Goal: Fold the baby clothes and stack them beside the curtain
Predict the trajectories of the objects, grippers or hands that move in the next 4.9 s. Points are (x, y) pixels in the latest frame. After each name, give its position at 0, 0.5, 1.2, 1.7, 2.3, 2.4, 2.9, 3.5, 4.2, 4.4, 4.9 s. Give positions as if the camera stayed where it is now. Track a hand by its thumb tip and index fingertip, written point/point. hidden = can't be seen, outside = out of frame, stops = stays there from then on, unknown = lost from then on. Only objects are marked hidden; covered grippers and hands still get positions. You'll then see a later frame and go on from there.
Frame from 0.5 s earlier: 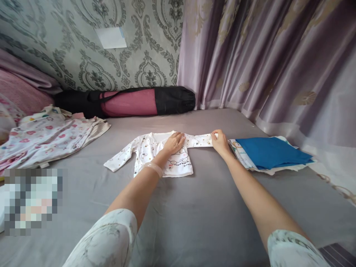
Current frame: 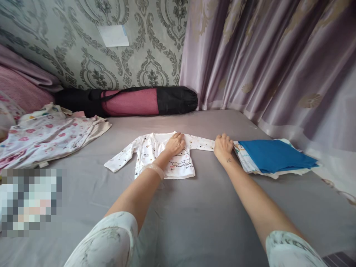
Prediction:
left hand: (184, 140)/(185, 135) (187, 145)/(187, 136) (182, 148)/(179, 140) (110, 157)/(108, 159) (109, 146)/(107, 147) unknown
right hand: (221, 140)/(218, 139) (187, 142)/(190, 137) (202, 143)/(202, 136) (159, 138)/(157, 141) (141, 143)/(144, 137) (139, 144)/(144, 136) (137, 145)/(144, 137) (139, 145)/(144, 137) (159, 141)/(158, 141) (162, 165)/(161, 162) (166, 169)/(165, 169)

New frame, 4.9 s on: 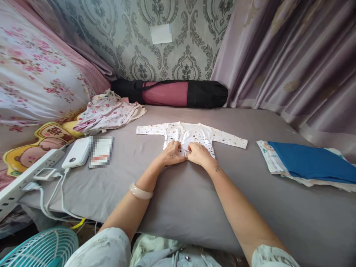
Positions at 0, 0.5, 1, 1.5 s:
left hand: (185, 158)/(181, 150) (178, 154)/(180, 152) (180, 151)/(181, 150) (184, 148)/(187, 148)
right hand: (191, 152)/(189, 152) (190, 144)/(191, 146) (191, 144)/(190, 148) (191, 141)/(188, 144)

